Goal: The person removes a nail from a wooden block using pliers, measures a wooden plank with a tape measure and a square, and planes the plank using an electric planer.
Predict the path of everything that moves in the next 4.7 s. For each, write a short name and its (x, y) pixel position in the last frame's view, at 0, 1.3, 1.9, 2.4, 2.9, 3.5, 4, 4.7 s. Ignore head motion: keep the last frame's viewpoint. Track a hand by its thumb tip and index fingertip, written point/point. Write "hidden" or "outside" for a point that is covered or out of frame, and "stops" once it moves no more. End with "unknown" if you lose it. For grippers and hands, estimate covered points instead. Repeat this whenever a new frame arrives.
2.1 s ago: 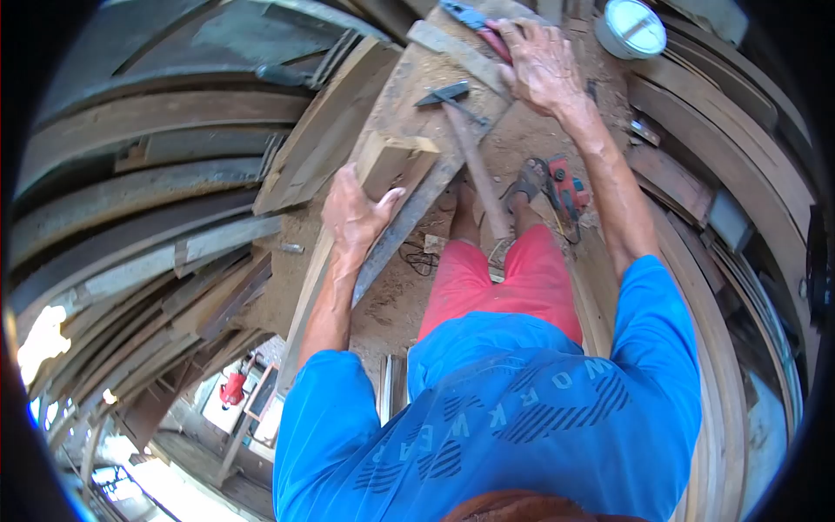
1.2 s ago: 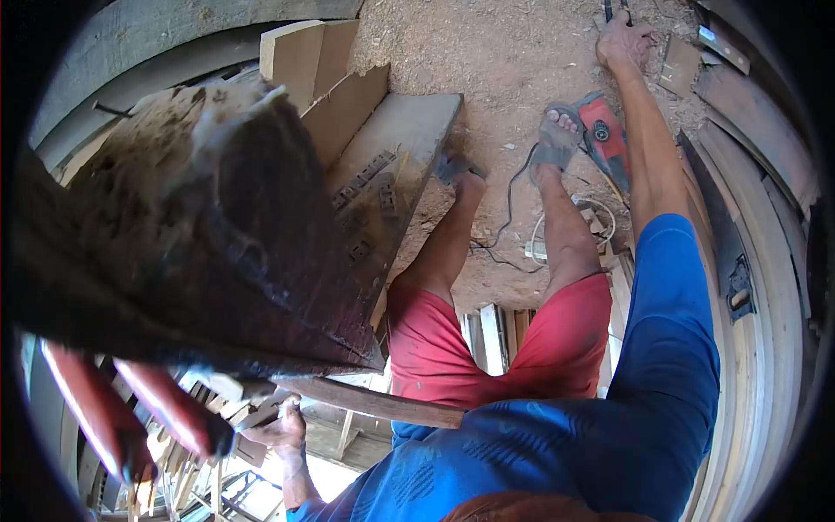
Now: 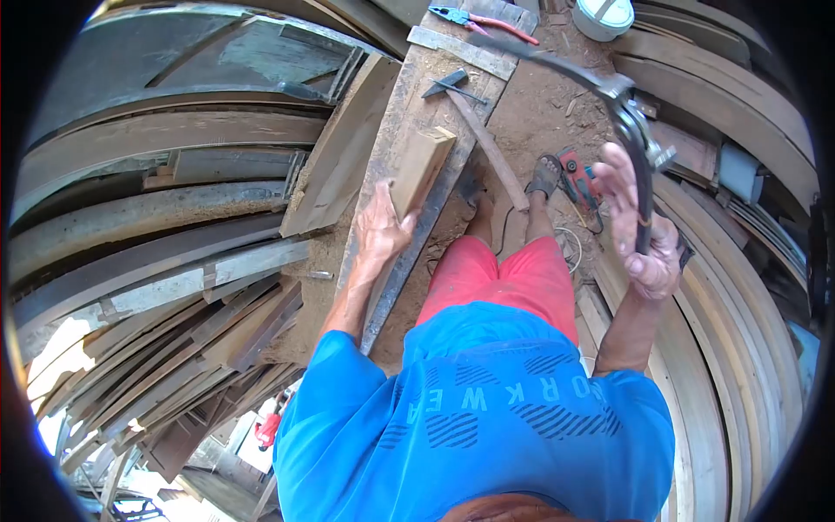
black pincers: (624, 117) (457, 218) (474, 200) (450, 197) (503, 192) (592, 185) (598, 198) (619, 115)
left hand: (414, 209)/(392, 182) (402, 206)/(380, 183) (403, 205)/(378, 182) (393, 196)/(369, 169) (393, 195)/(359, 159) (419, 153)/(383, 149) (395, 148)/(385, 148) (395, 150)/(383, 148)
right hand: (634, 266)/(620, 244) (480, 259)/(470, 250) (477, 222)/(478, 224) (461, 238)/(453, 236) (500, 246)/(494, 239) (579, 227)/(577, 219) (594, 218)/(591, 216) (621, 132)/(626, 119)

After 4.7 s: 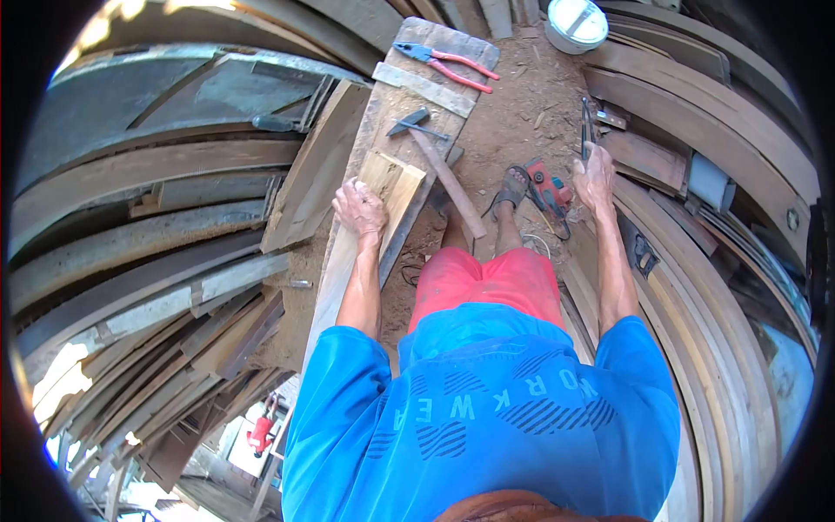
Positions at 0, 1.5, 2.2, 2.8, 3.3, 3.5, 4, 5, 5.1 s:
long light wooden plank: (355, 248) (357, 244) (357, 244) (357, 244) (357, 244) (357, 244) (357, 244) (339, 314) (340, 314)
black pincers: (586, 130) (545, 114) (545, 114) (545, 114) (545, 114) (545, 114) (545, 114) hidden hidden
red-handled pliers: (446, 64) (446, 64) (475, 76) (590, 140) (573, 121) (573, 121) (573, 121) hidden hidden
wooden-handled hammer: (444, 172) (444, 172) (444, 172) (444, 172) (437, 162) (453, 140) (454, 102) stops
long steel nail: (428, 130) (604, 133) hidden hidden hidden hidden hidden hidden hidden
left hand: (363, 184)/(352, 181) (361, 184)/(353, 181) (361, 184)/(352, 181) (361, 184)/(353, 180) (357, 187)/(348, 179) (350, 188)/(339, 183) (369, 209)/(341, 194) (345, 314)/(323, 318) (348, 309)/(325, 314)
right hand: (579, 160)/(586, 147) (587, 144)/(597, 141) (498, 112)/(516, 101) (583, 163)/(580, 174) (447, 209)/(456, 182) (458, 194)/(467, 184) (460, 135)/(477, 109) (354, 167)/(367, 147) (357, 165)/(367, 143)

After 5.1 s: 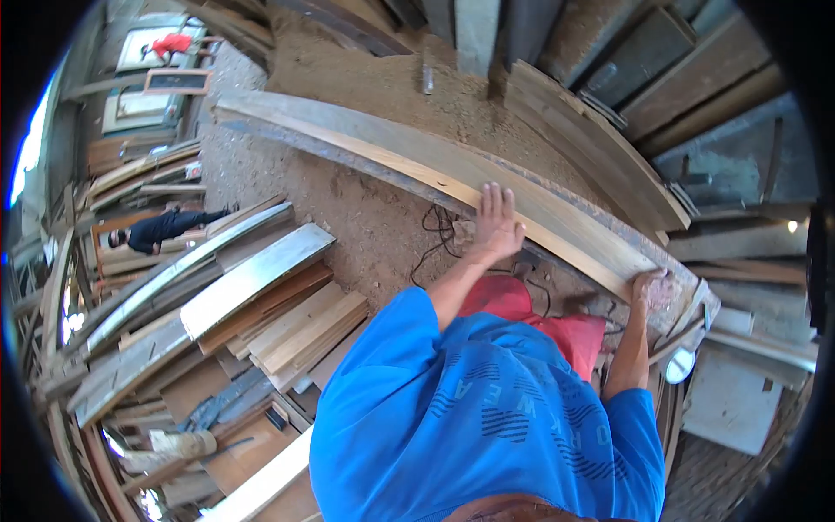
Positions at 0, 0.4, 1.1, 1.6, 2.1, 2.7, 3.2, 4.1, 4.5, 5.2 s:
long light wooden plank: (457, 172) (478, 188) (459, 218) (441, 229) (436, 229) (458, 311) (443, 521) outside outside outside
left hand: (520, 225)/(506, 189) (567, 278)/(556, 247) (592, 304)/(586, 298) (574, 323)/(570, 316) (580, 318)/(577, 312) (557, 429)/(575, 389) outside outside stops
right hand: (663, 268)/(670, 272) (661, 266)/(667, 266) (614, 312)/(631, 296) (586, 327)/(603, 315) (592, 324)/(608, 312) (630, 398)/(622, 365) unknown

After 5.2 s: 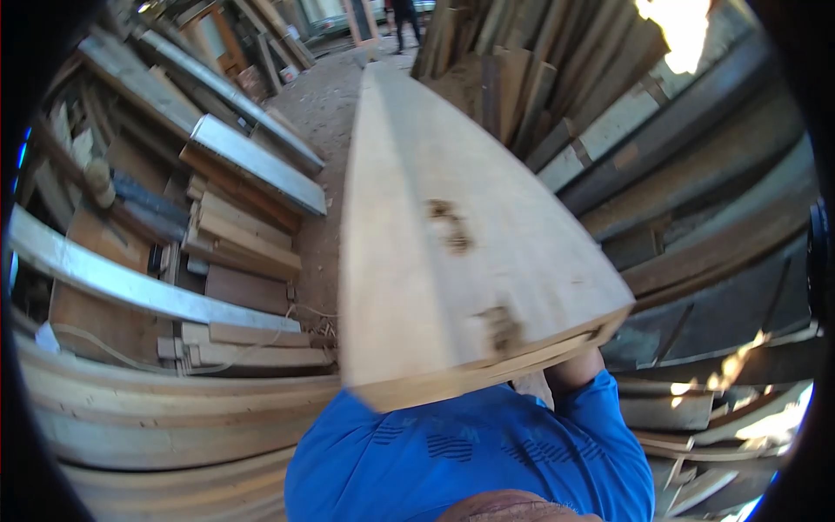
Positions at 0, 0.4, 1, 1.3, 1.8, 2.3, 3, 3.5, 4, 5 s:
long light wooden plank: (437, 209) (492, 174) (483, 198) (455, 230) (454, 275) (464, 272) (476, 270) (475, 246) stops
wooden-handled hammer: (550, 425) (550, 425) (550, 425) (550, 425) (550, 425) (565, 414) (554, 384) stops
left hand: (391, 245)/(441, 201) (401, 216)/(461, 178) (390, 243)/(443, 217) (452, 275)/(482, 268) (480, 334)/(481, 334) (496, 322)/(498, 331) (487, 360)/(481, 360) (390, 425)/(390, 431) (427, 439)/(428, 444) (365, 360)/(366, 364)
right hand: (591, 264)/(516, 175) (617, 279)/(592, 217) (604, 234)/(528, 211) (519, 284)/(500, 266) (503, 354)/(509, 342) (559, 423)/(563, 426) (520, 359)/(538, 342) (488, 337)/(501, 306) (490, 337)/(501, 306) (458, 260)/(462, 234)

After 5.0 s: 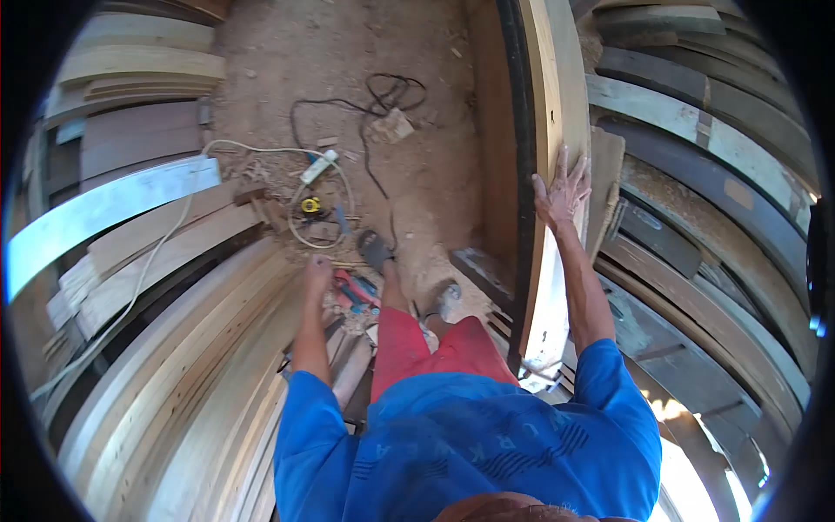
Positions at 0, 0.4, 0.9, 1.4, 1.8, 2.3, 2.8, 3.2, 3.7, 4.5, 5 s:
long light wooden plank: (561, 144) (561, 144) (561, 144) (561, 144) (561, 144) (561, 144) (561, 144) (530, 189) (470, 226) (483, 262) (484, 263)
yellow and black tape measure: (311, 205) (311, 205) (312, 203) (321, 206) (401, 233) (521, 340) (570, 336) (558, 345) (575, 389) (521, 496) (499, 487)
left hand: (328, 257)/(327, 260) (324, 229)/(322, 232) (322, 206)/(303, 207) (328, 208)/(309, 202) (404, 237)/(391, 220) (502, 315)/(509, 327) (534, 330)/(516, 318) (535, 330)/(522, 321) (477, 396)/(474, 378) (463, 467)/(474, 446) (479, 462)/(474, 444)
right hand: (536, 177)/(565, 146) (535, 160)/(554, 125) (529, 154)/(551, 127) (535, 158)/(562, 130) (540, 161)/(561, 129) (523, 358)/(519, 328) (563, 333)/(566, 330) (555, 343)/(557, 333) (582, 379)/(565, 363) (510, 486)/(509, 459) (490, 482)/(489, 454)

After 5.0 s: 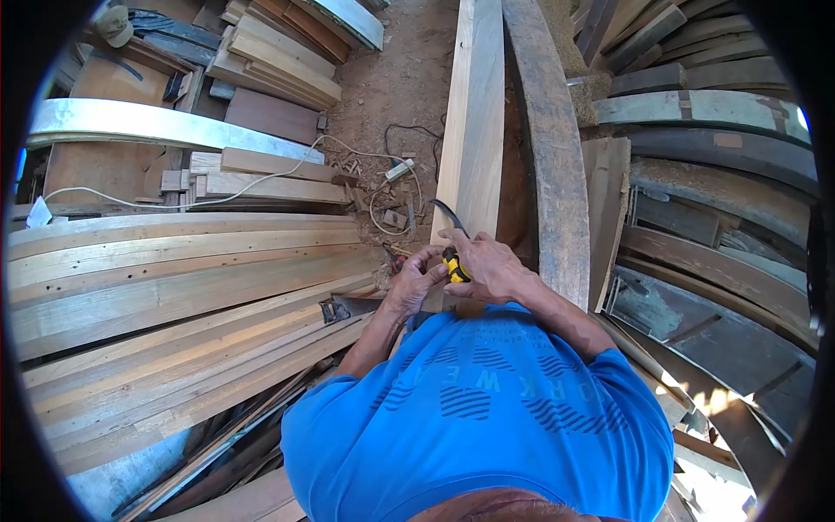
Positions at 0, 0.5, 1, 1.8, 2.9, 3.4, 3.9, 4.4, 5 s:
long light wooden plank: (472, 150) (472, 162) (470, 171) (472, 150) (453, 125) (487, 123) (570, 71) (524, 57) (580, 89)
yellow and black tape measure: (454, 266) (533, 242) (533, 221) (548, 213) (587, 321) stops
left hand: (447, 266)/(446, 254) (429, 246)/(442, 249) (423, 246)/(443, 251) (414, 242)/(441, 246) (405, 288)/(426, 265) (459, 269)/(478, 237) (647, 382)/(644, 126) (646, 285)/(646, 117) (535, 110)/(707, 120)
right hand: (454, 291)/(451, 235) (531, 253)/(527, 231) (530, 232)/(528, 207) (540, 224)/(542, 195) (458, 226)/(471, 206) (522, 192)/(514, 176) (674, 87)/(648, 44) (644, 38)/(590, 12) (714, 70)/(661, 43)

